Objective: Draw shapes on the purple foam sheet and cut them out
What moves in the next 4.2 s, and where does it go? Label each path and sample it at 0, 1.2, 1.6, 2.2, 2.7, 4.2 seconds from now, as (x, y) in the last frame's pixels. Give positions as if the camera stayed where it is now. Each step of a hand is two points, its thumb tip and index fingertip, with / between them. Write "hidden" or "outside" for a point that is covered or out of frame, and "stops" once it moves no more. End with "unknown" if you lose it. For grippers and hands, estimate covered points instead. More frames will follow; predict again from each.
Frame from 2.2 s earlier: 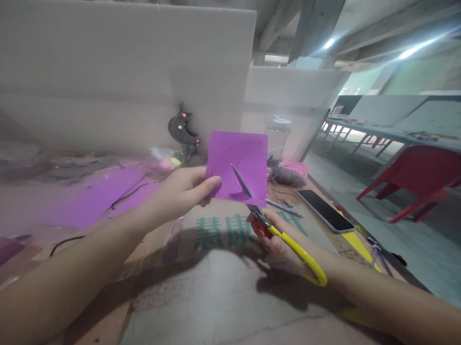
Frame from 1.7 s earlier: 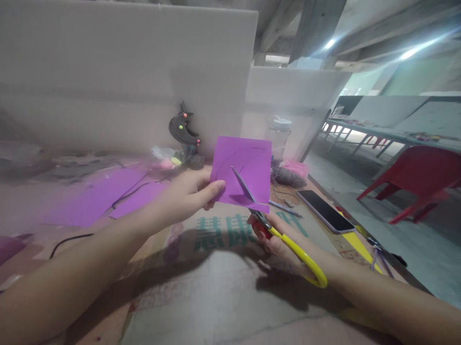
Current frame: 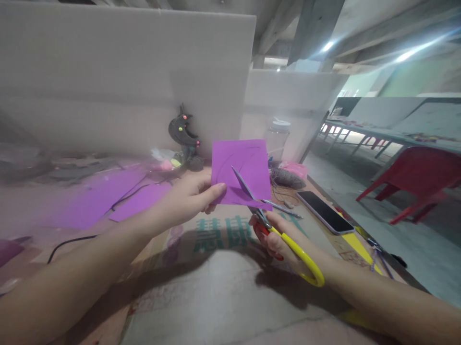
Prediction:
right hand: (264, 236)/(245, 222) (271, 246)/(240, 224) (273, 246)/(239, 219) (271, 242)/(241, 217) (269, 240)/(244, 225) (269, 237)/(253, 231)

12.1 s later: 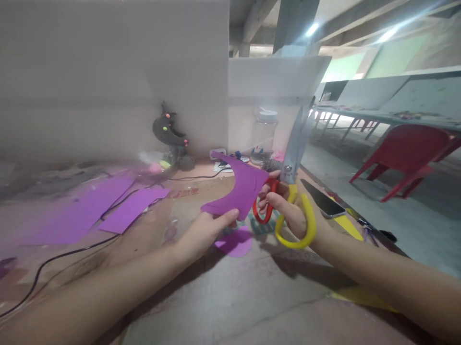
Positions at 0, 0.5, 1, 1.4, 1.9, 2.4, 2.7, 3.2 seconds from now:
scissors with yellow and red handles: (288, 185) (292, 186) (271, 196) (268, 204) (275, 188) (273, 189) (269, 189) (269, 189)
purple foam sheet with drawn crescent: (243, 190) (258, 201) (249, 225) (250, 231) (230, 192) (256, 200) stops
rounded purple foam cutout: (235, 242) (235, 242) (235, 242) (235, 242) (235, 242) (235, 242) (243, 249) (232, 251)
left hand: (240, 210)/(237, 216) (236, 207)/(243, 214) (241, 235)/(236, 230) (234, 216)/(234, 219) (211, 181)/(205, 194) (245, 230)/(235, 208) (255, 263)/(251, 226) (242, 257)/(226, 238)
right hand: (262, 194)/(261, 181) (268, 194)/(263, 179) (252, 213)/(249, 201) (254, 221)/(255, 214) (273, 190)/(258, 186) (260, 196)/(258, 188) stops

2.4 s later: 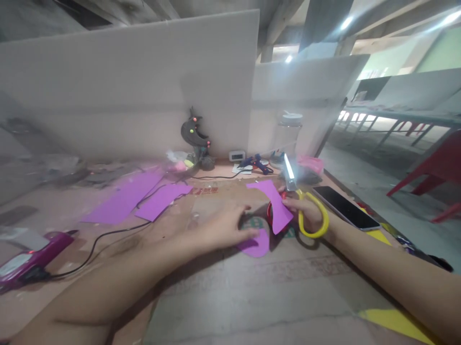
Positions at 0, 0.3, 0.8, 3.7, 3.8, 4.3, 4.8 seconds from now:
scissors with yellow and red handles: (295, 194) (291, 194) (290, 194) (298, 206) (308, 201) (285, 217) (290, 219)
purple foam sheet with drawn crescent: (276, 204) (276, 207) (275, 205) (263, 217) (264, 212) (226, 142) (239, 155)
left hand: (264, 232)/(254, 210) (272, 267)/(270, 229) (259, 258)/(243, 238) unknown
right hand: (280, 200)/(278, 192) (279, 203)/(275, 195) (279, 202)/(276, 194) (278, 218)/(277, 207) (281, 211)/(283, 199) (275, 228)/(266, 215) (281, 232)/(272, 224)

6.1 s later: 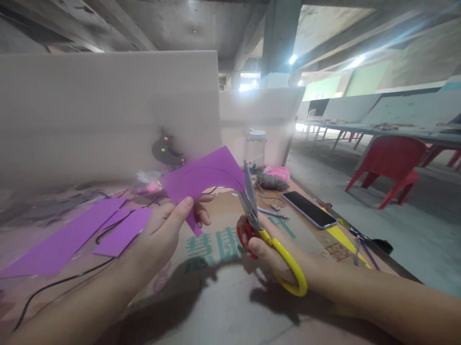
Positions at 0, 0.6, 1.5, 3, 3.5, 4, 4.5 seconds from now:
left hand: (192, 195)/(205, 221) (193, 197)/(206, 224) (193, 194)/(204, 222) (187, 188)/(199, 199) (185, 185)/(198, 197) (184, 185)/(197, 197) (182, 182)/(191, 197)

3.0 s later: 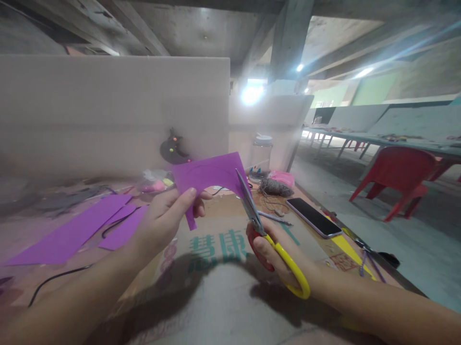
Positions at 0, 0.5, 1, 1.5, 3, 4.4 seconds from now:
scissors with yellow and red handles: (263, 233) (262, 233) (262, 234) (261, 235) (257, 241) hidden
purple foam sheet with drawn crescent: (212, 172) (210, 173) (210, 172) (209, 172) (223, 192) (220, 192)
left hand: (197, 188)/(207, 200) (195, 186)/(206, 198) (194, 186)/(205, 197) (192, 182)/(199, 197) (203, 198)/(200, 216) (203, 196)/(201, 216)
right hand: (252, 238)/(255, 245) (250, 240)/(253, 243) (251, 240)/(253, 245) (247, 243)/(250, 245) (254, 254)/(244, 246) unknown

